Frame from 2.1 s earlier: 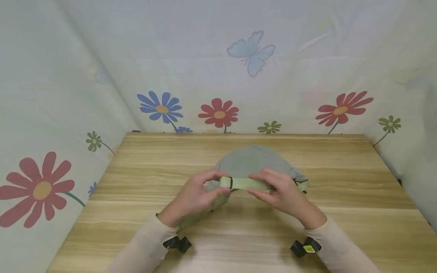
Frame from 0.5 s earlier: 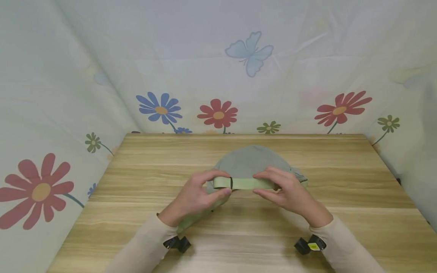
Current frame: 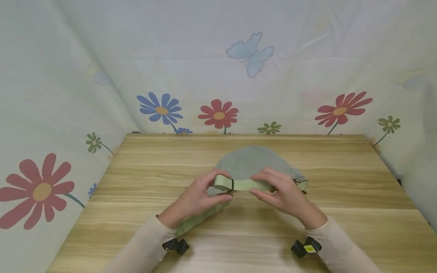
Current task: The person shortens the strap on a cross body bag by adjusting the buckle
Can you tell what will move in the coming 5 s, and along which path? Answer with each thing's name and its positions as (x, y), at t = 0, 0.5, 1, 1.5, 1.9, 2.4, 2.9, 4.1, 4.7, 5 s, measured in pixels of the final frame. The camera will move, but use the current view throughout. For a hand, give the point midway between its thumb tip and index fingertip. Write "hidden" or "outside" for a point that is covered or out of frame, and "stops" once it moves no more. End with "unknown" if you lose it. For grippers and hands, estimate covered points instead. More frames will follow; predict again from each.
left hand: (227, 186) (226, 188) (231, 189) (234, 191) (235, 192) (232, 190) (229, 189) (192, 194) (223, 189) (239, 186)

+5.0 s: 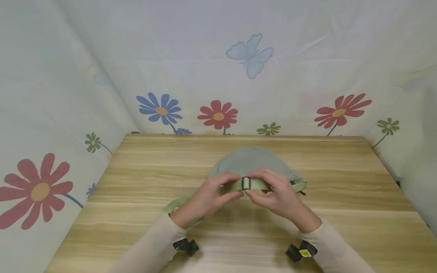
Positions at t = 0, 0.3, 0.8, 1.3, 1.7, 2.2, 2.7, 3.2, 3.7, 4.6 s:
left hand: (238, 187) (230, 186) (230, 182) (232, 182) (231, 183) (232, 185) (226, 182) (227, 184) (231, 185) (227, 182)

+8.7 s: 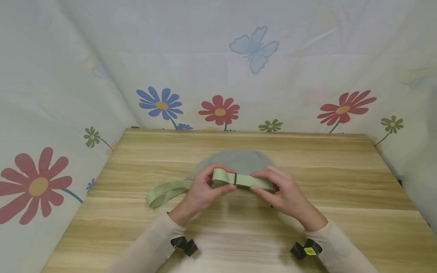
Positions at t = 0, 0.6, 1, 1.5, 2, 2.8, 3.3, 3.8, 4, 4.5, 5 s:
left hand: (230, 178) (236, 181) (236, 178) (234, 184) (239, 186) (236, 186) (230, 184) (225, 181) (218, 180) (202, 184) (190, 184)
right hand: (245, 182) (241, 182) (247, 181) (247, 181) (243, 182) (244, 184) (245, 183) (249, 181) (256, 179) (262, 179) (264, 179)

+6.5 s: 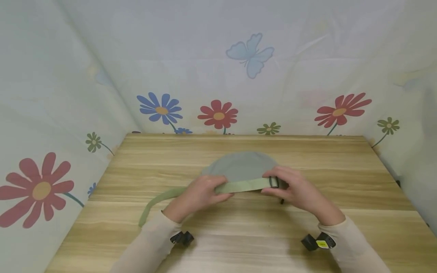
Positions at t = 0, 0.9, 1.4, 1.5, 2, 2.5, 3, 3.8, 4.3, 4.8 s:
grey-green crossbody bag with light green strap: (242, 171) (241, 172) (240, 172) (241, 172) (245, 171) (249, 172) (252, 172) (250, 172) (247, 170) (247, 169)
left hand: (225, 191) (203, 193) (193, 192) (191, 192) (186, 188) (184, 182) (178, 181) stops
right hand: (257, 185) (280, 178) (293, 178) (295, 179) (302, 176) (309, 170) (310, 173) (313, 175) stops

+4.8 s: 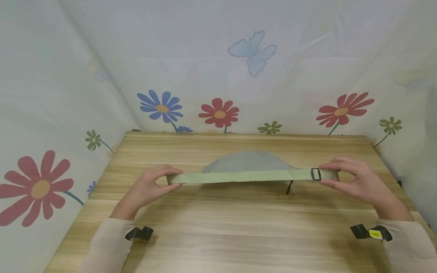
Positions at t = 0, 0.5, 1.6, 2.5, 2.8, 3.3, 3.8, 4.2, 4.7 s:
left hand: (178, 180) (178, 182) (183, 190) stops
right hand: (315, 177) (312, 178) (301, 188) (298, 196) (298, 197) stops

